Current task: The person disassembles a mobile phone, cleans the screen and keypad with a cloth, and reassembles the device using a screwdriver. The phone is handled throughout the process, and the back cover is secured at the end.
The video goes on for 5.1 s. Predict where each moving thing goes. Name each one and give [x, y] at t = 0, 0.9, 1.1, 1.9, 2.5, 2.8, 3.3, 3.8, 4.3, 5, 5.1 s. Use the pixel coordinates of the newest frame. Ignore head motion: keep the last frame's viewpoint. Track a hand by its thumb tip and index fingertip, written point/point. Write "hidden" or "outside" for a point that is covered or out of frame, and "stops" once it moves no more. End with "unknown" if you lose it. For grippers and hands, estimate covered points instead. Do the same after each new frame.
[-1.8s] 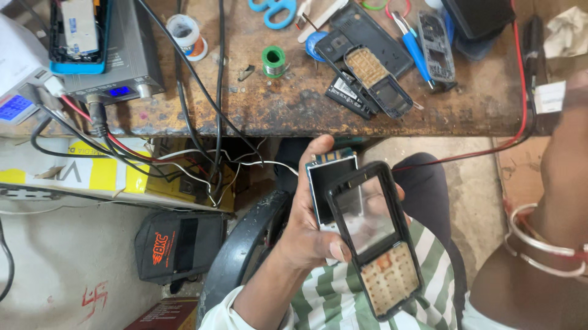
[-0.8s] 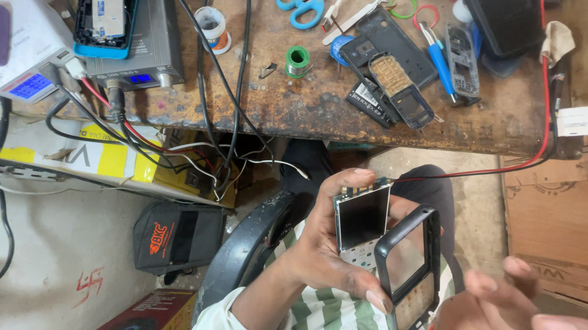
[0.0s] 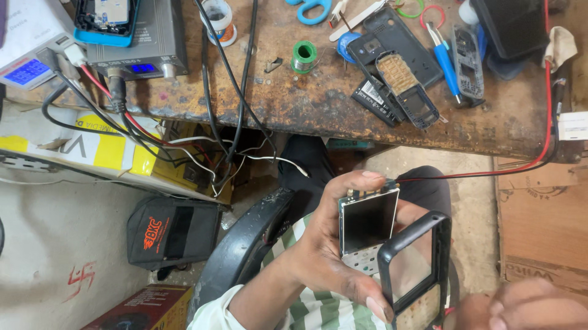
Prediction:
black phone front housing with keypad: [415, 280] [416, 268] [408, 264] [386, 260] [372, 257] [354, 248] [375, 261] [382, 251] [383, 234] [397, 251] [397, 251]
phone circuit board with screen: [367, 234] [376, 223] [366, 224] [351, 208] [338, 189] [338, 182] [346, 186] [337, 193] [340, 200] [360, 231] [354, 231]
beige cleaning cloth: [560, 48] [560, 48] [560, 48] [560, 48] [560, 48] [560, 48] [575, 53] [512, 115] [398, 229] [408, 228] [397, 235]
left hand: [373, 312]/[369, 176] [385, 286]/[381, 175] [372, 291]/[371, 178] [339, 279]/[357, 179] [321, 252]/[338, 150] [321, 255]/[330, 152] [331, 249]/[342, 144] [346, 254]/[345, 142] [365, 255]/[343, 154] [377, 276]/[376, 203] [369, 277]/[370, 201]
right hand: [532, 308]/[545, 264] [447, 264]/[441, 229] [457, 259]/[448, 226] [451, 258]/[436, 233] [486, 236]/[471, 225] outside [557, 43]/[570, 43] [515, 179]/[531, 165] [402, 244]/[408, 217] [404, 257]/[397, 227] [403, 275]/[390, 241]

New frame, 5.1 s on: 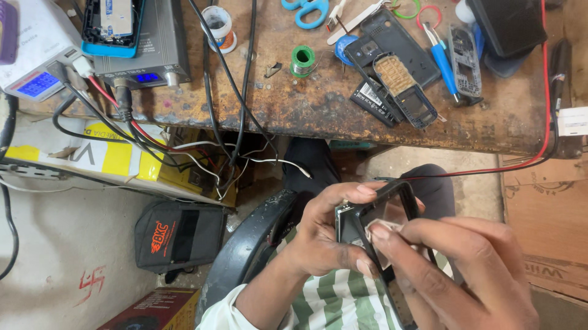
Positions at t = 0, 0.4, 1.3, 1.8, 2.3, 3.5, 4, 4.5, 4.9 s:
black phone front housing with keypad: [390, 246] [391, 248] [377, 241] [388, 234] [391, 244] [386, 232] [384, 226] [363, 220] [363, 227]
phone circuit board with screen: [349, 227] [353, 228] [333, 222] [345, 219] [358, 229] [347, 218] [341, 212] [336, 196] [336, 204]
beige cleaning cloth: [384, 229] [387, 219] [374, 247] [382, 239] [400, 204] [405, 181] [424, 186] [529, 66] [529, 66]
left hand: [364, 272]/[364, 198] [370, 271]/[373, 202] [355, 268]/[359, 194] [362, 261]/[365, 191] [373, 274]/[374, 206] [367, 259]/[363, 194] [367, 255]/[360, 186] [331, 223]/[330, 156] [327, 233]/[328, 161]
right hand: [397, 269]/[383, 236] [397, 248]/[389, 224] [377, 274]/[372, 255] [387, 269]/[412, 253] [400, 235]/[449, 230] [401, 223]/[448, 230] [388, 235]/[446, 242] [547, 136]/[531, 134] [413, 228]/[379, 215]

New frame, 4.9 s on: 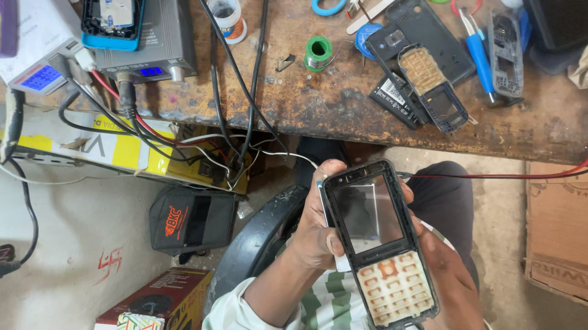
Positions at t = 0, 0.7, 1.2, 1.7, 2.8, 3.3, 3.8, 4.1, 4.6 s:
black phone front housing with keypad: [379, 246] [355, 202] [246, 153] [385, 209] [392, 219] [445, 215] [432, 249] [422, 251] [475, 237]
phone circuit board with screen: [351, 218] [382, 266] outside [436, 209] [394, 216] [445, 215] [434, 258] [427, 262] [473, 237]
left hand: [340, 250]/[344, 169] [309, 205]/[301, 123] [196, 168]/[203, 119] [364, 233]/[345, 146] [375, 251]/[357, 176] [413, 270]/[378, 193] [429, 265]/[430, 229] [421, 263]/[424, 232] [428, 256]/[428, 225]
right hand: [431, 240]/[394, 221] [425, 258]/[372, 239] [477, 315]/[427, 256] [440, 261]/[465, 218] [394, 264]/[391, 219] [487, 238]/[493, 210] [444, 271]/[459, 235] [440, 267]/[457, 235] [501, 241]/[510, 212]

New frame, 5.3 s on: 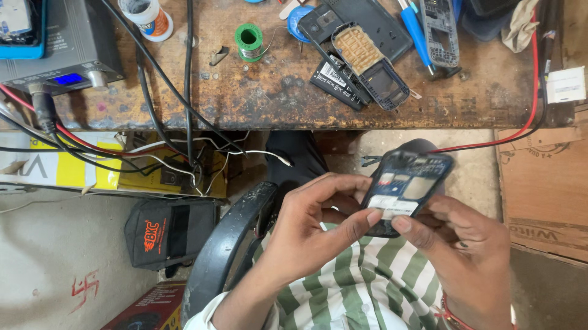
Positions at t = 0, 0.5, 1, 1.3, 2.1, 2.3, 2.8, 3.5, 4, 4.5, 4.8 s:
black phone front housing with keypad: [404, 192] [364, 197] [391, 224] [391, 219] [389, 222] [389, 224] [391, 219] [375, 210] [269, 112] [274, 126] [275, 128]
phone circuit board with screen: [404, 192] [364, 198] [395, 228] [398, 226] [389, 224] [390, 227] [391, 219] [376, 210] [270, 112] [275, 126] [276, 128]
small phone housing with tan keypad: [370, 66] [370, 66] [370, 66] [370, 66] [370, 66] [370, 66] [370, 66] [370, 66] [373, 58] [381, 21] [366, 21]
left hand: [374, 218]/[373, 193] [370, 210]/[363, 185] [383, 227]/[383, 203] [390, 231]/[389, 208] [378, 224]/[374, 201] [382, 227]/[382, 202] [381, 227]/[382, 190] [367, 208]/[365, 179] [224, 85]/[264, 67] [235, 101]/[258, 63] [234, 104]/[258, 62]
right hand: [400, 225]/[400, 207] [407, 222]/[413, 182] [430, 213]/[436, 185] [427, 215]/[423, 193] [423, 219]/[429, 193] [419, 217]/[427, 194] [399, 224]/[433, 188] [402, 206]/[439, 160] [379, 109]/[424, 61] [386, 69]/[430, 41] [362, 116]/[362, 78]

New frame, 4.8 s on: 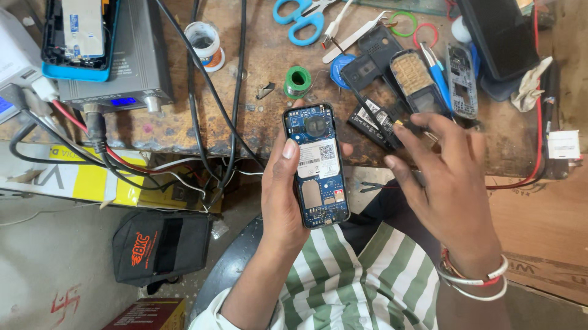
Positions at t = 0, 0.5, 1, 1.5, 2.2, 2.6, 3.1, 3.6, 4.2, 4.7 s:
black phone front housing with keypad: [317, 166] [317, 165] [308, 174] [327, 196] [389, 198] [382, 201] [403, 211] [395, 203] [438, 184] [429, 193]
phone circuit board with screen: [318, 166] [318, 165] [329, 170] [348, 196] [388, 241] [393, 235] [399, 228] [405, 221] [435, 201] [426, 212]
black phone rear housing: [372, 96] [379, 104] [329, 169] [345, 194] [385, 224] [391, 216] [400, 222] [396, 218] [438, 201] [431, 210]
left hand: [288, 143]/[302, 102] [290, 143]/[305, 103] [298, 149]/[309, 104] [322, 170]/[348, 117] [374, 235]/[384, 188] [378, 234]/[385, 194] [389, 243]/[394, 206] [381, 233]/[384, 197] [367, 214]/[371, 175] [382, 234]/[385, 204]
right hand: [391, 162]/[397, 129] [397, 157]/[400, 132] [339, 247]/[337, 211] [337, 269]/[384, 151] [417, 221]/[415, 190] [431, 219]/[431, 191] [427, 223]/[429, 187] [468, 208]/[468, 184] [480, 208]/[494, 171] [462, 212]/[490, 168]

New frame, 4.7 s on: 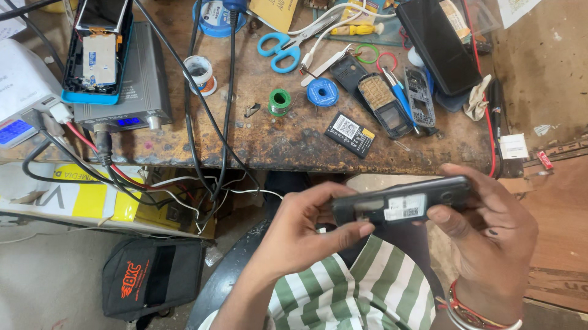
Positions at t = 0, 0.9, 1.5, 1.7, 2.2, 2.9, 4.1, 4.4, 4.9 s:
black phone front housing with keypad: [401, 191] [355, 197] [364, 206] [367, 215] [368, 216] [370, 224] [367, 216] [310, 204] [315, 213]
phone circuit board with screen: [401, 207] [359, 213] hidden hidden hidden hidden hidden [312, 208] [317, 217]
black phone rear housing: [402, 203] [362, 206] [368, 209] [371, 218] [371, 220] [373, 227] [370, 217] [311, 204] [316, 213]
left hand: [365, 227]/[365, 203] [368, 226]/[364, 186] [371, 231]/[360, 184] [371, 237]/[364, 190] [371, 240]/[363, 193] [370, 249]/[364, 201] [354, 227]/[368, 184] [278, 179]/[307, 147] [290, 180]/[318, 157]
right hand: [430, 204]/[449, 167] [394, 207]/[434, 167] [385, 224]/[483, 200] [392, 232]/[484, 196] [398, 236]/[483, 209] [398, 240]/[466, 210] [377, 240]/[447, 205] [393, 253]/[471, 217] [424, 212]/[438, 197]

